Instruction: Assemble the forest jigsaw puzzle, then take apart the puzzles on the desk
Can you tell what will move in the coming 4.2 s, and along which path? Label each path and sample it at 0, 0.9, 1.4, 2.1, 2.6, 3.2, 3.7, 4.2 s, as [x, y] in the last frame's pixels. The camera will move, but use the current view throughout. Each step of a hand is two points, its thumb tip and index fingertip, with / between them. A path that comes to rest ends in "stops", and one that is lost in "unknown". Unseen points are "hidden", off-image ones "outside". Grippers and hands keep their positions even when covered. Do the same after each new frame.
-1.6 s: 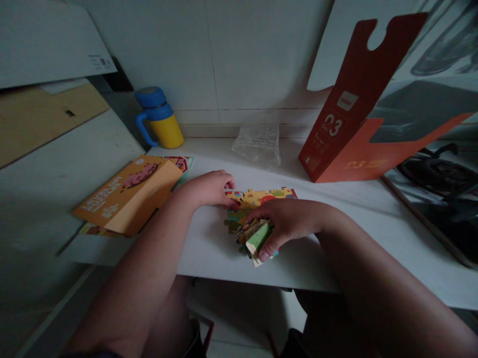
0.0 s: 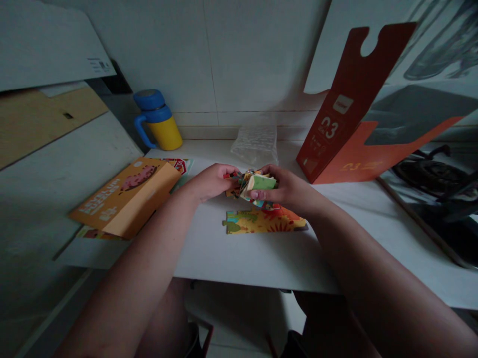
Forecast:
stack of jigsaw pieces: [256, 186] [256, 182] [275, 166] [282, 164] [282, 166] [265, 178] [253, 178] [257, 185]
left hand: [247, 187]/[245, 184] [246, 165]/[245, 172] [256, 170]/[250, 176] [256, 219]/[263, 196] [267, 204]/[261, 195] [257, 178]/[253, 175] [265, 196]/[255, 173] [263, 199]/[255, 176]
right hand: [250, 198]/[254, 181] [247, 184]/[255, 176] [270, 158]/[268, 167] [277, 154]/[277, 164] [272, 157]/[274, 167] [258, 179]/[262, 174] [250, 190]/[259, 172] [270, 197]/[268, 181]

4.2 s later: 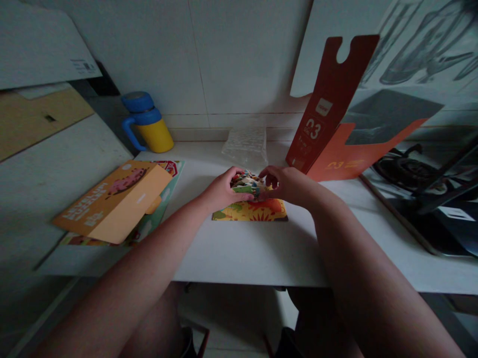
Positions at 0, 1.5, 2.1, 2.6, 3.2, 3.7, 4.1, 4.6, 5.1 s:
stack of jigsaw pieces: [248, 185] [243, 181] [273, 160] [269, 163] [265, 167] [264, 169] [264, 168] [269, 164] [266, 166]
yellow forest puzzle section: [251, 211] [251, 211] [251, 211] [247, 203] [249, 200] [255, 201] [253, 207] [258, 205] [258, 201]
left hand: [254, 199]/[246, 177] [244, 196]/[244, 169] [246, 222]/[245, 195] [236, 216]/[233, 199] [245, 203]/[241, 192] [253, 219]/[246, 200] [251, 221]/[247, 202] [266, 211]/[260, 202] [265, 217]/[254, 189]
right hand: [260, 197]/[259, 182] [241, 193]/[241, 169] [267, 168]/[276, 157] unknown

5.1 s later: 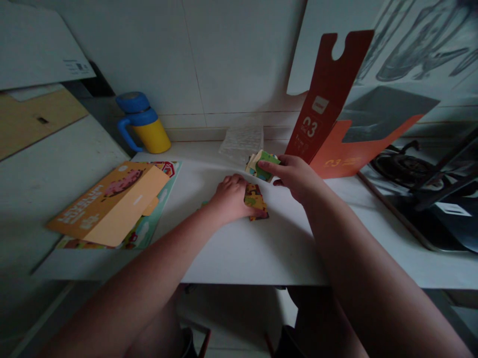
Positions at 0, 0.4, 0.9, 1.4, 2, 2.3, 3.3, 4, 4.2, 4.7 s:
stack of jigsaw pieces: [263, 165] [262, 166] [270, 155] [268, 157] [268, 158] [263, 162] [235, 191] [238, 190] [236, 189] [246, 178]
yellow forest puzzle section: [255, 201] [254, 199] [248, 184] [257, 209] [205, 211] [204, 212] [224, 175] hidden hidden hidden
left hand: [263, 217]/[252, 188] [261, 213]/[248, 183] [258, 190]/[252, 182] [265, 228]/[256, 202] [213, 220]/[207, 205] [209, 221]/[211, 204] [230, 174]/[229, 178] [237, 168]/[239, 176] [226, 161]/[233, 170] [221, 164]/[229, 158]
right hand: [259, 163]/[261, 168] [258, 163]/[262, 167] [268, 152]/[266, 157] [266, 152]/[266, 158] [265, 155]/[265, 159] [259, 159]/[263, 163] [235, 204]/[236, 186] [227, 211]/[235, 176] [228, 208]/[236, 183] [237, 183]/[244, 172]

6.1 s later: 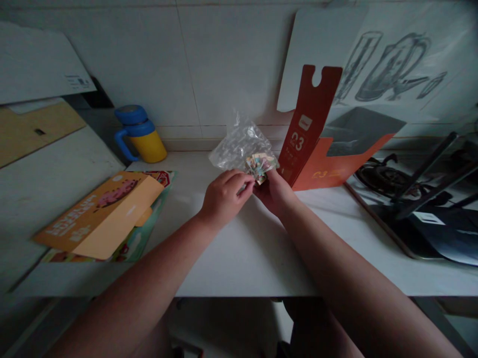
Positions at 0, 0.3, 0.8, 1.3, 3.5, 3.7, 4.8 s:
stack of jigsaw pieces: [260, 167] [262, 166] [256, 170] [259, 166] [258, 180] [253, 187] [247, 180]
clear plastic bag: [240, 149] [235, 160] [237, 170] [238, 162] [265, 184] [268, 182] [248, 177]
left hand: [250, 185]/[252, 183] [242, 182]/[243, 180] [264, 200]/[265, 201] [259, 191]/[257, 193] [270, 217]/[268, 220] [246, 196]/[255, 177] [231, 180]/[232, 170]
right hand: [264, 159]/[251, 164] [270, 156]/[254, 160] [257, 163]/[245, 171] [253, 170]/[261, 149] [251, 179]/[251, 176] [248, 179]/[245, 175] [250, 175]/[250, 173]

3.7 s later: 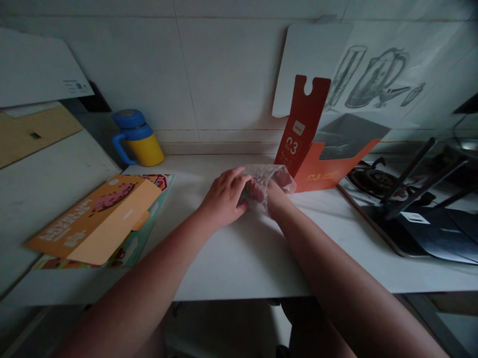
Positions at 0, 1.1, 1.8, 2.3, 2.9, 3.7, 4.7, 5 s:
stack of jigsaw pieces: [250, 189] [245, 183] [255, 157] [255, 157] [255, 157] hidden hidden hidden
clear plastic bag: [265, 184] [245, 180] [249, 148] [249, 148] [249, 148] [249, 148] hidden hidden
small orange puzzle box: [96, 219] [96, 219] [96, 219] [82, 223] [144, 196] [233, 177] [235, 188] [237, 188]
left hand: [244, 199]/[252, 179] [229, 183]/[230, 173] [169, 183]/[155, 174] [173, 188]/[172, 183] [210, 185]/[221, 189] [206, 160]/[196, 146] [224, 204]/[208, 206] [221, 218]/[212, 197]
right hand: [245, 181]/[242, 178] [247, 177]/[247, 176] [238, 191]/[236, 183] [238, 191]/[235, 187] [235, 195]/[233, 180] [269, 167]/[274, 162] [260, 167]/[261, 157] [266, 164]/[262, 166]

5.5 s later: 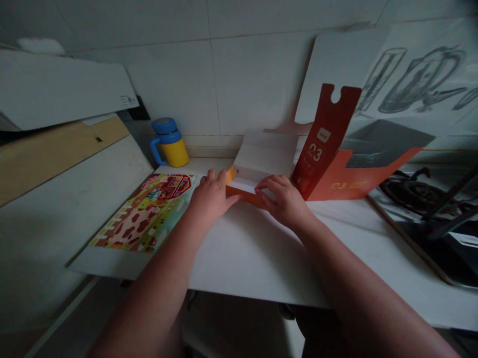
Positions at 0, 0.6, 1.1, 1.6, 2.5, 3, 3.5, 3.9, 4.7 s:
assembled farm jigsaw puzzle: [146, 211] [146, 211] [146, 211] [154, 210] [178, 216] [189, 212] [193, 218] [210, 229] [214, 229]
left hand: [240, 197]/[230, 178] [173, 354]/[188, 324] [119, 255]/[115, 249] [129, 225]/[113, 232] [182, 261]/[176, 251] [162, 197]/[155, 198] [170, 212]/[155, 203] [178, 232]/[165, 221] [179, 209]/[179, 217]
right hand: [259, 192]/[257, 193] [257, 197]/[253, 190] [271, 190]/[266, 190] [272, 189]/[269, 188] [265, 193]/[261, 189] [262, 194]/[258, 191] [264, 190]/[261, 190] [255, 213]/[255, 209] [258, 213]/[258, 207]

